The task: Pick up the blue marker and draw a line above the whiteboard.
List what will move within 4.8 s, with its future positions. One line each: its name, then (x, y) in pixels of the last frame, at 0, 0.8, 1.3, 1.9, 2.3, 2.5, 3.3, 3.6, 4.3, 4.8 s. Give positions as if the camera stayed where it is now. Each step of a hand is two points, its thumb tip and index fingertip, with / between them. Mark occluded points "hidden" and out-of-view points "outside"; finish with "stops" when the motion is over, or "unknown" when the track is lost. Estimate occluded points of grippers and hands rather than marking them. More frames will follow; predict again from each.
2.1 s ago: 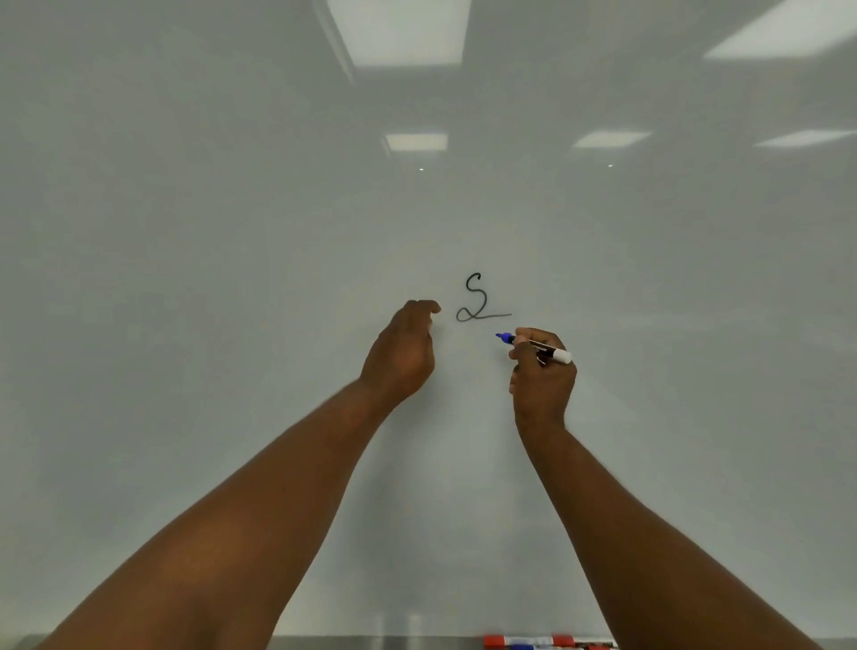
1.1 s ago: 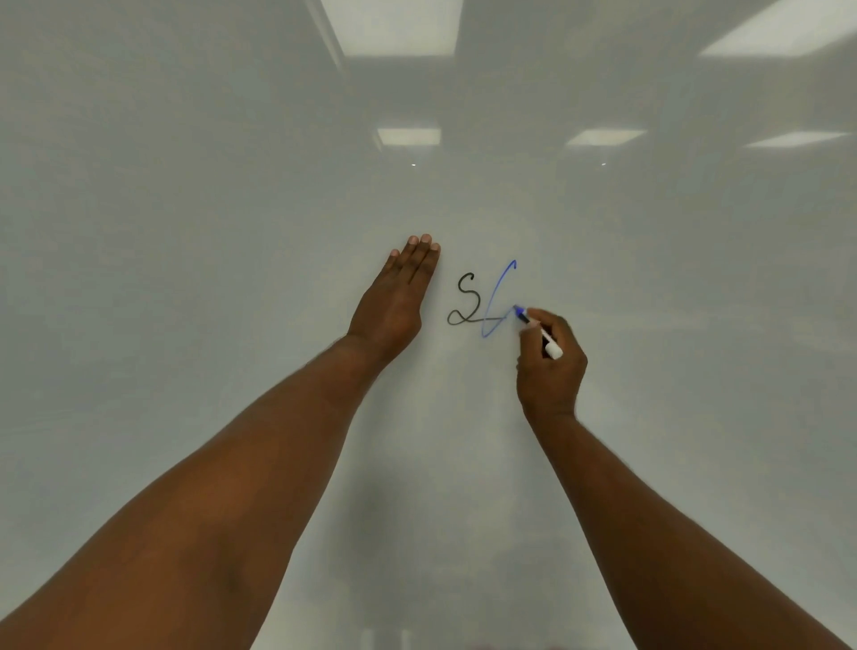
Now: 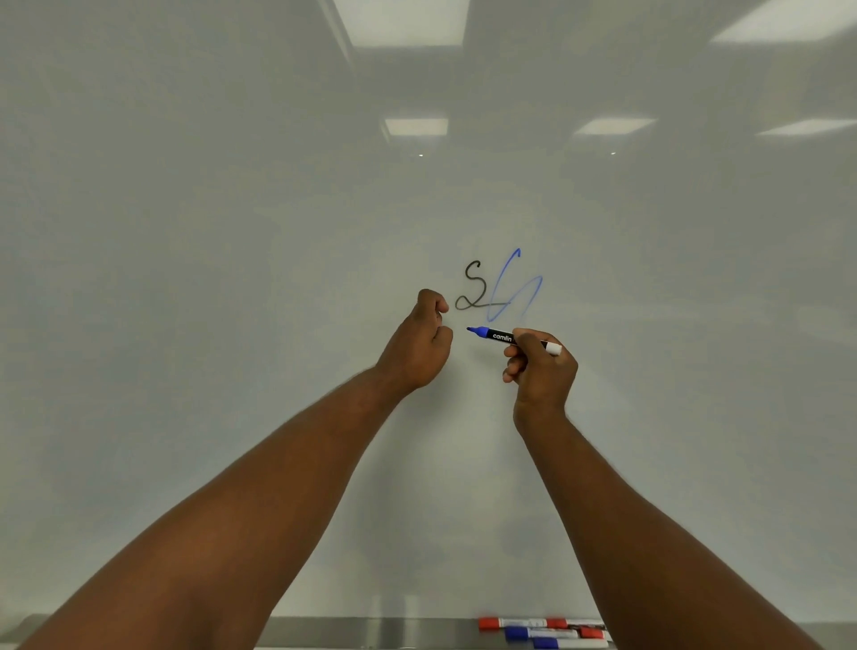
blue marker with black label: (514, 339) (509, 351) (500, 354) (496, 357) (487, 368) (469, 393) (396, 498) (348, 542) (263, 607) (233, 634)
left hand: (437, 330)/(443, 314) (450, 345)/(455, 323) (457, 348)/(465, 328) (452, 315)/(470, 317) (461, 366)/(469, 355) (445, 401)/(451, 394) (369, 502)/(371, 497) (317, 552)/(319, 542) (225, 599)/(230, 595) (206, 624)/(203, 619)
right hand: (520, 339)/(514, 336) (514, 350)/(509, 349) (507, 350)/(510, 350) (507, 358)/(505, 356) (493, 367)/(494, 367) (478, 400)/(484, 397) (406, 511)/(404, 498) (359, 550)/(356, 539) (282, 600)/(275, 588) (259, 616)/(255, 608)

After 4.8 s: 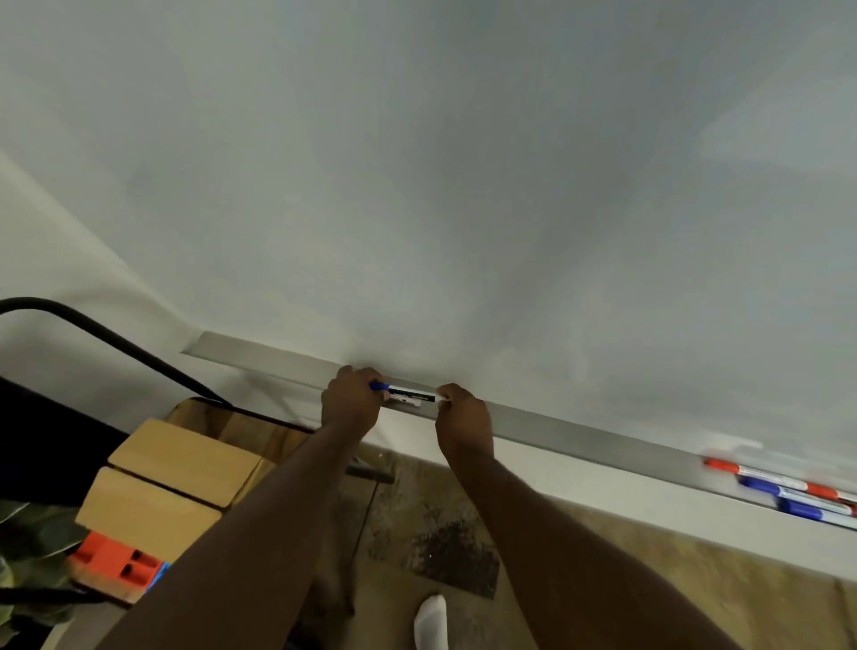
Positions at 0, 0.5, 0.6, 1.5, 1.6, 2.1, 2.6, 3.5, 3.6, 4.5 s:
left hand: (389, 394)/(383, 386) (370, 382)/(366, 376) (372, 385)/(367, 378) (396, 394)/(381, 383) (415, 398)/(393, 377) (507, 452)/(471, 394) (631, 478)/(581, 415) (819, 539)/(777, 502) (828, 544)/(786, 506) (840, 529)/(812, 501)
right hand: (450, 405)/(440, 390) (434, 427)/(426, 392) (434, 429)/(426, 393) (455, 431)/(454, 396) (453, 429)/(464, 395) (523, 447)/(556, 407) (659, 480)/(693, 439) outside outside outside

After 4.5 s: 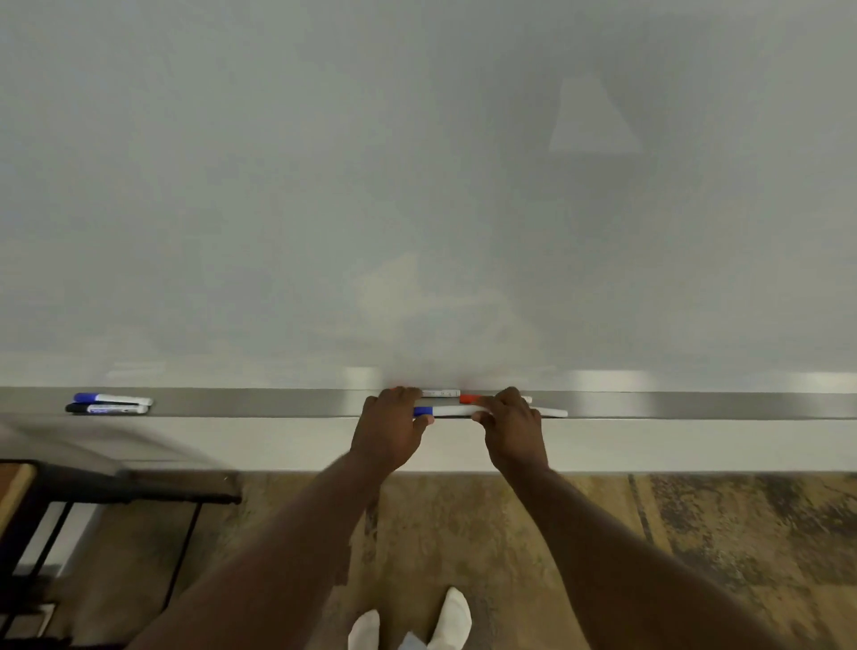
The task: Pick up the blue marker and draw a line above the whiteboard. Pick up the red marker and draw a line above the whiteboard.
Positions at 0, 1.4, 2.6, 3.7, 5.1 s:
blue marker with white barrel: (451, 411) (398, 139) outside outside outside
left hand: (428, 415)/(421, 399) (72, 67)/outside unknown
right hand: (477, 415)/(475, 403) (379, 145)/(391, 127) outside outside outside

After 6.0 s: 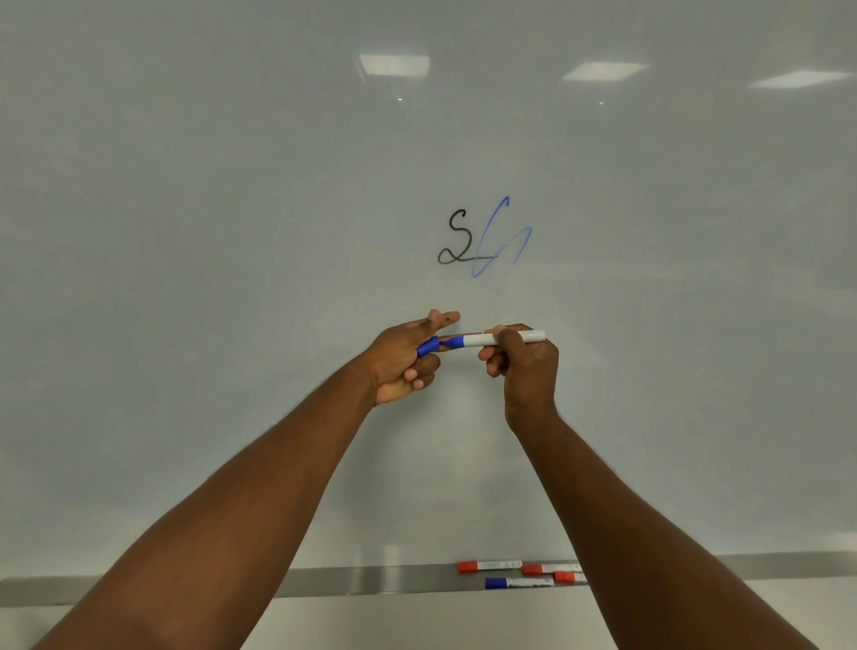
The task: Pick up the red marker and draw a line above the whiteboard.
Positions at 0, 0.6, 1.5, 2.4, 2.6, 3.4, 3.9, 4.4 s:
blue marker with white barrel: (493, 339) (487, 351) (478, 398) (437, 512) (416, 550) outside outside outside
left hand: (437, 315)/(456, 322) (430, 302)/(471, 308) (454, 399)/(457, 396) (426, 522)/(419, 517) (402, 564)/(393, 560) outside outside outside
right hand: (503, 333)/(490, 334) (499, 345)/(486, 347) (492, 404)/(488, 400) (456, 520)/(451, 505) (435, 555)/(429, 540) outside outside outside

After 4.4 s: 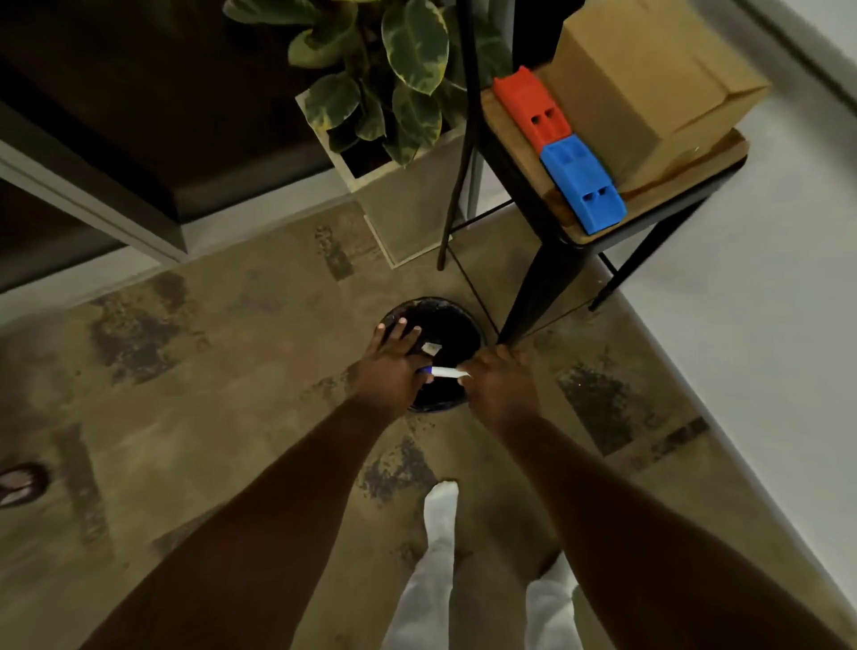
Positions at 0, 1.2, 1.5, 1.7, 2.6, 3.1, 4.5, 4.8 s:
left hand: (427, 370)/(429, 355) (560, 400)/(517, 314) (723, 420)/(664, 291) outside/(820, 290) outside outside outside unknown
right hand: (468, 385)/(467, 373) (561, 394)/(603, 332) (711, 414)/(767, 339) outside outside outside outside unknown

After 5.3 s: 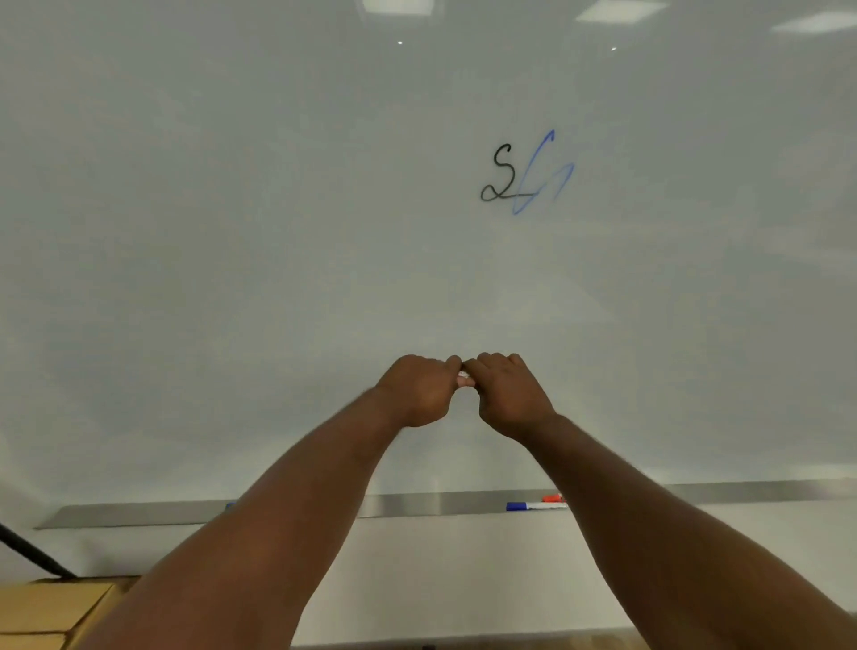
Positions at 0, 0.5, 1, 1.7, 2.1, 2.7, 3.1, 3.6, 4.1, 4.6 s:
red marker with black label: (463, 377) (490, 319) (539, 249) (556, 206) (581, 173) (577, 229) (555, 259) (546, 249) (514, 301) (495, 338)
left hand: (454, 379)/(448, 370) (448, 316)/(442, 304) (409, 199)/(447, 139) (458, 154)/(461, 99) (449, 150)/(459, 102) (440, 164)/(457, 103) (432, 156)/(450, 109) (450, 227)/(457, 215) (461, 304)/(464, 294) (458, 341)/(467, 336)
right hand: (488, 385)/(468, 377) (508, 322)/(499, 307) (556, 271)/(538, 238) (551, 210)/(561, 181) (576, 165)/(583, 154) (567, 225)/(567, 225) (550, 248)/(552, 247) (551, 244)/(546, 241) (524, 299)/(515, 297) (508, 340)/(501, 332)

